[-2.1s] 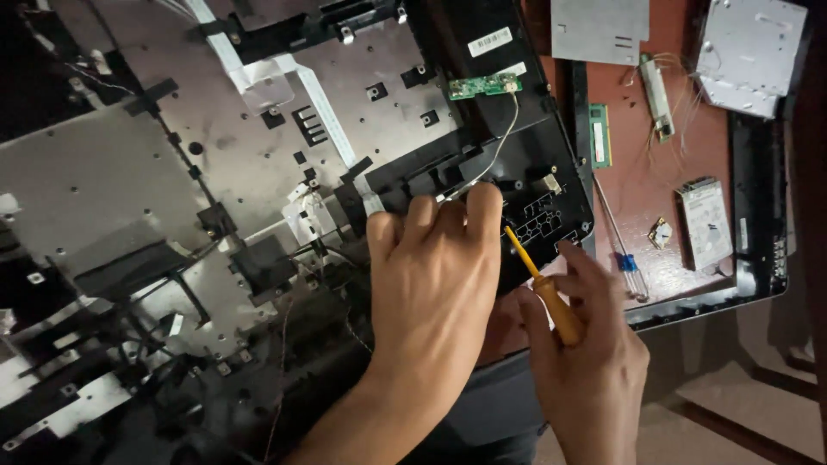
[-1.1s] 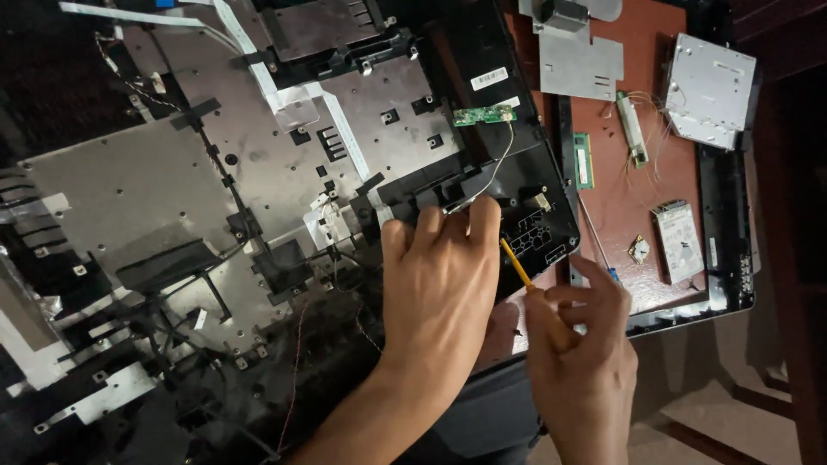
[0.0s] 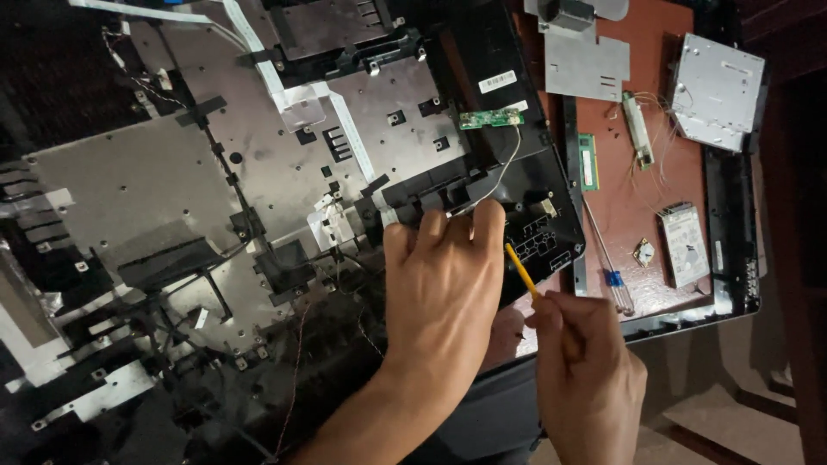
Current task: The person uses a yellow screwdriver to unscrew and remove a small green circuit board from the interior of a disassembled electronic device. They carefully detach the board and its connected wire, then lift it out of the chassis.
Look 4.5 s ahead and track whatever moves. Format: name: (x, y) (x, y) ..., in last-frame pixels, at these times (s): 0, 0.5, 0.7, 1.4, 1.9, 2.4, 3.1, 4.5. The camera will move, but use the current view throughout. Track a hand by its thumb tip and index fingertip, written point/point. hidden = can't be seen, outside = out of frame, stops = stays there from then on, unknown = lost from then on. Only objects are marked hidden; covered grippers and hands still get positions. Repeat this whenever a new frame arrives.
yellow screwdriver: (539, 298) (537, 297) (538, 297) (537, 293) (543, 292) (555, 302) (592, 401) (603, 399)
left hand: (468, 253)/(481, 233) (467, 251)/(478, 228) (467, 253)/(480, 228) (469, 248)/(482, 225) (470, 255)/(481, 230) (467, 248)/(481, 231) (519, 288)/(562, 278) (523, 365)/(530, 338)
right hand: (545, 309)/(548, 306) (548, 309)/(551, 308) (548, 309)/(551, 306) (545, 302)/(552, 284) (545, 301)/(565, 278) (562, 309)/(577, 288) (616, 405)/(596, 380) (606, 408)/(595, 374)

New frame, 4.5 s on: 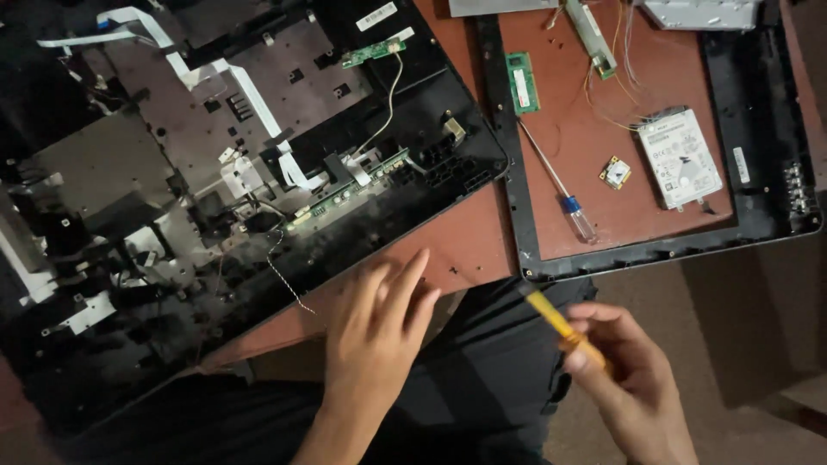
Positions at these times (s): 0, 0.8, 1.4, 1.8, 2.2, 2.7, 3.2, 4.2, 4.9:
yellow screwdriver: (572, 340) (427, 151) (393, 144) (417, 133) (422, 137) (433, 118) (416, 87) (429, 78) (504, 124)
long green circuit board with USB ports: (349, 191) (346, 196) (348, 197) (353, 197) (344, 192) (346, 185) (320, 166) (318, 132) (333, 179)
left hand: (434, 290)/(426, 258) (287, 235)/(278, 234) (289, 232)/(285, 227) (289, 230)/(288, 225) (278, 227)/(279, 221) (266, 210)/(279, 200) (225, 164)/(243, 144) (251, 131)/(263, 170) (277, 207)/(269, 153)
right hand: (570, 347)/(567, 315) (416, 178)/(442, 171) (418, 154)/(412, 149) (421, 152)/(420, 140) (408, 145)/(417, 142) (413, 163)/(419, 148) (395, 148)/(416, 134) (400, 129)/(425, 120) (421, 188)/(480, 185)

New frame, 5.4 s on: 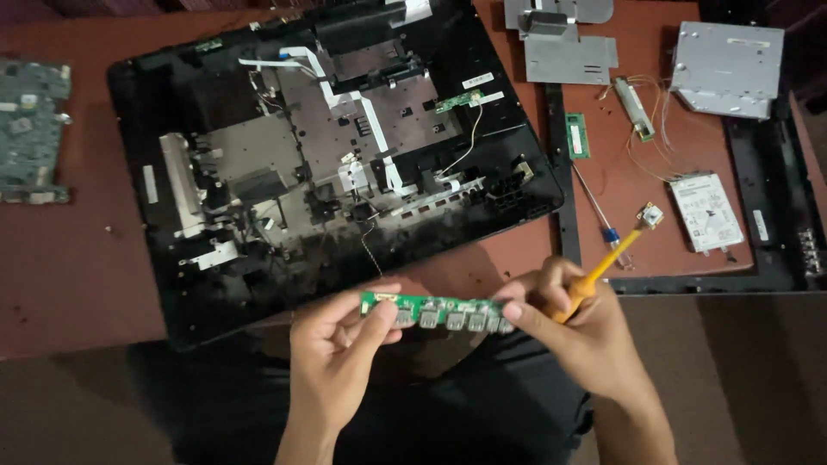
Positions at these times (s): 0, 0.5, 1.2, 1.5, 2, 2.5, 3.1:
yellow screwdriver: (589, 282) (551, 309) (561, 349) (577, 348) (587, 348) (585, 338) (620, 355)
long green circuit board with USB ports: (439, 313) (409, 377) (433, 369) (442, 352) (454, 338) (428, 282) (433, 268)
left hand: (390, 308)/(402, 295) (338, 418)/(341, 349) (376, 363)/(380, 340) (387, 358)/(387, 329) (413, 346)/(422, 358) (403, 314)/(412, 294) (440, 331)/(379, 277)
right hand: (509, 305)/(561, 313) (477, 328)/(534, 342) (494, 373)/(543, 376) (501, 356)/(559, 369) (517, 359)/(564, 368) (524, 342)/(572, 359) (603, 356)/(591, 356)

